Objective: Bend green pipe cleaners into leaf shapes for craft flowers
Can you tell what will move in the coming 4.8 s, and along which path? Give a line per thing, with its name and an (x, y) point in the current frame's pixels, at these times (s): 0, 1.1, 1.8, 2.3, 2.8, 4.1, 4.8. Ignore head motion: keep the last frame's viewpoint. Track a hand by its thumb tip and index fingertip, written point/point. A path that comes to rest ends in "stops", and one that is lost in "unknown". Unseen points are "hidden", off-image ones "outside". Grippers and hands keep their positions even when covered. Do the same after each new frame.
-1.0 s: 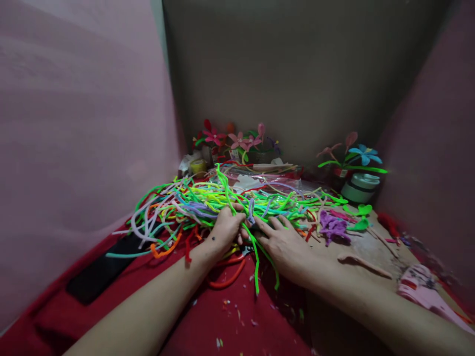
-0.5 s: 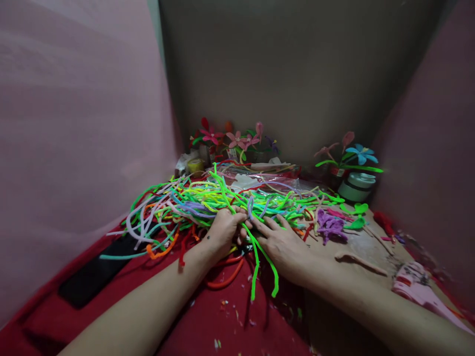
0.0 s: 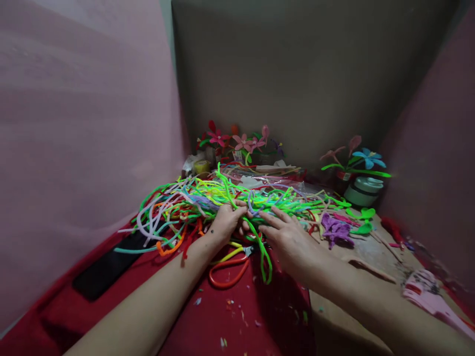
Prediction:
green pipe cleaner: (248, 223) (265, 243) (279, 237) (274, 234) (276, 226) (273, 232) (271, 235)
green pipe cleaner: (251, 229) (262, 250) (228, 222) (251, 267) stops
left hand: (250, 209)/(249, 209) (268, 224)/(267, 220) (238, 209)/(236, 202) (268, 230)/(278, 220) (278, 231)/(279, 230) (272, 228)/(270, 230) (275, 231)/(271, 231)

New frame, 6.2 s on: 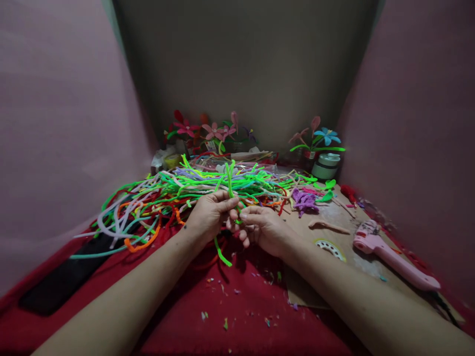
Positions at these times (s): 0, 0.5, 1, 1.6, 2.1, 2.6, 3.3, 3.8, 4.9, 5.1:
left hand: (242, 200)/(241, 203) (239, 196)/(236, 201) (238, 195)/(235, 200) (237, 193)/(233, 201) (247, 206)/(237, 211) (245, 203)/(232, 208) (247, 204)/(241, 215) (239, 210)/(246, 212) (241, 209)/(242, 206) (241, 209)/(238, 215)
right hand: (239, 219)/(237, 220) (240, 220)/(240, 216) (241, 222)/(242, 217) (239, 222)/(244, 211) (240, 216)/(242, 217) (241, 214)/(240, 219) (246, 213)/(245, 214) (247, 215)/(250, 218) (245, 208)/(245, 213) (243, 213)/(245, 220)

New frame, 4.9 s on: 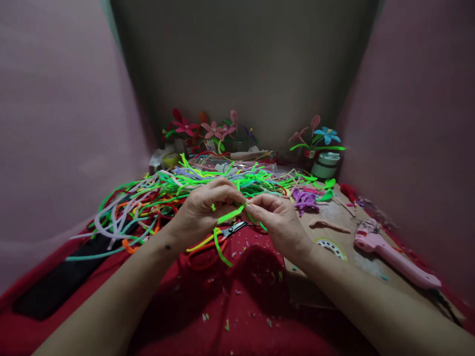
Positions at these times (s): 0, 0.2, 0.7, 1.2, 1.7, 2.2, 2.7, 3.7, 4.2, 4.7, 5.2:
green pipe cleaner: (242, 209) (244, 204) (242, 205) (243, 207) (241, 211) (242, 211) (241, 215) (242, 213) (244, 220) stops
left hand: (242, 208)/(244, 206) (242, 208)/(239, 215) (239, 200)/(235, 208) (239, 205)/(238, 212) (235, 205)/(234, 213) (246, 204)/(238, 209) (241, 204)/(237, 213) stops
right hand: (246, 207)/(246, 213) (245, 213)/(246, 220) (243, 210)/(243, 221) (244, 211)/(243, 222) (240, 216)/(246, 230) (239, 214)/(240, 228) (239, 219)/(243, 233) (240, 216)/(241, 232) (240, 215)/(240, 226) (236, 218)/(239, 229) (237, 220)/(237, 228)

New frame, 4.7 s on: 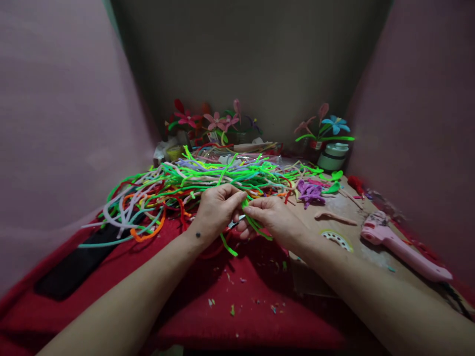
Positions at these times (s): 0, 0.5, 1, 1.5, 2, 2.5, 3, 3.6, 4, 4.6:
green pipe cleaner: (247, 210) (247, 210) (246, 213) (247, 210) (245, 214) (256, 198) (259, 195) (258, 195) (261, 193) (254, 197)
left hand: (247, 194)/(243, 203) (250, 196)/(243, 205) (253, 198)/(245, 206) (252, 198)/(247, 207) (250, 202)/(243, 212) (249, 204)/(252, 199) (259, 212)/(268, 212) (258, 213)/(266, 209) (255, 205)/(260, 205) (247, 205)/(250, 207)
right hand: (240, 208)/(243, 219) (240, 211)/(240, 218) (242, 214)/(247, 219) (241, 215)/(247, 222) (241, 219)/(253, 227) (252, 201)/(257, 206) (255, 198)/(254, 198) (253, 200)/(258, 202) (256, 195)/(259, 195) (255, 203)/(257, 204)

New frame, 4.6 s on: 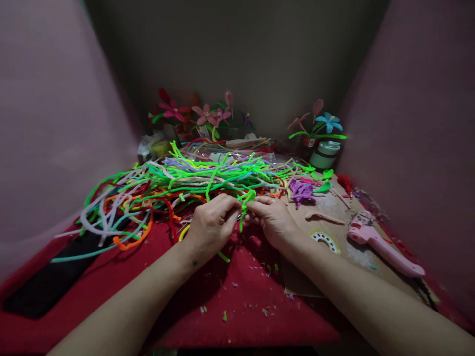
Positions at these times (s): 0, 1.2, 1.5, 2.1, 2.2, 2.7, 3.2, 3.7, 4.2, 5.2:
left hand: (240, 211)/(243, 212) (244, 216)/(236, 215) (252, 217)/(243, 221) (245, 216)/(232, 219) (244, 217)/(234, 220) (243, 214)/(235, 215) (246, 214)/(245, 212) (243, 212)/(245, 212) (242, 215)/(248, 204) (246, 212)/(244, 219)
right hand: (247, 208)/(250, 209) (248, 210)/(249, 209) (247, 214)/(246, 213) (247, 211)/(244, 210) (247, 209)/(242, 209) (245, 212)/(241, 212) (245, 206)/(245, 204) (244, 208)/(245, 205) (245, 204)/(245, 205) (243, 207)/(246, 211)

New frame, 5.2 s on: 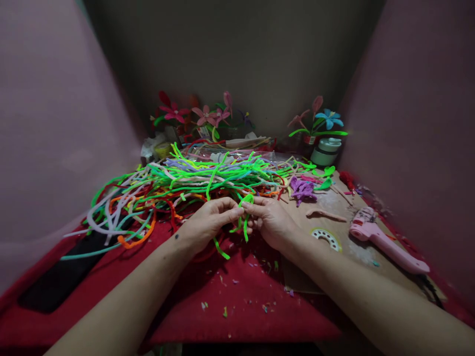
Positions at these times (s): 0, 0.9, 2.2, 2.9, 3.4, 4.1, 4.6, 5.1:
green pipe cleaner: (246, 205) (237, 198) (242, 197) (245, 205) (241, 208) (243, 205) (244, 207) (246, 210)
left hand: (245, 210)/(243, 217) (235, 200)/(228, 207) (239, 207)/(236, 212) (245, 209)/(241, 204) (239, 206)/(230, 213) (245, 213)/(245, 209) (244, 215)/(237, 224) (245, 217)/(237, 228)
right hand: (241, 205)/(245, 209) (233, 220)/(235, 221) (243, 207)/(241, 209) (244, 197)/(244, 202) (244, 197)/(245, 203) (245, 200)/(245, 209) (247, 199)/(248, 203) (246, 198)/(253, 206)

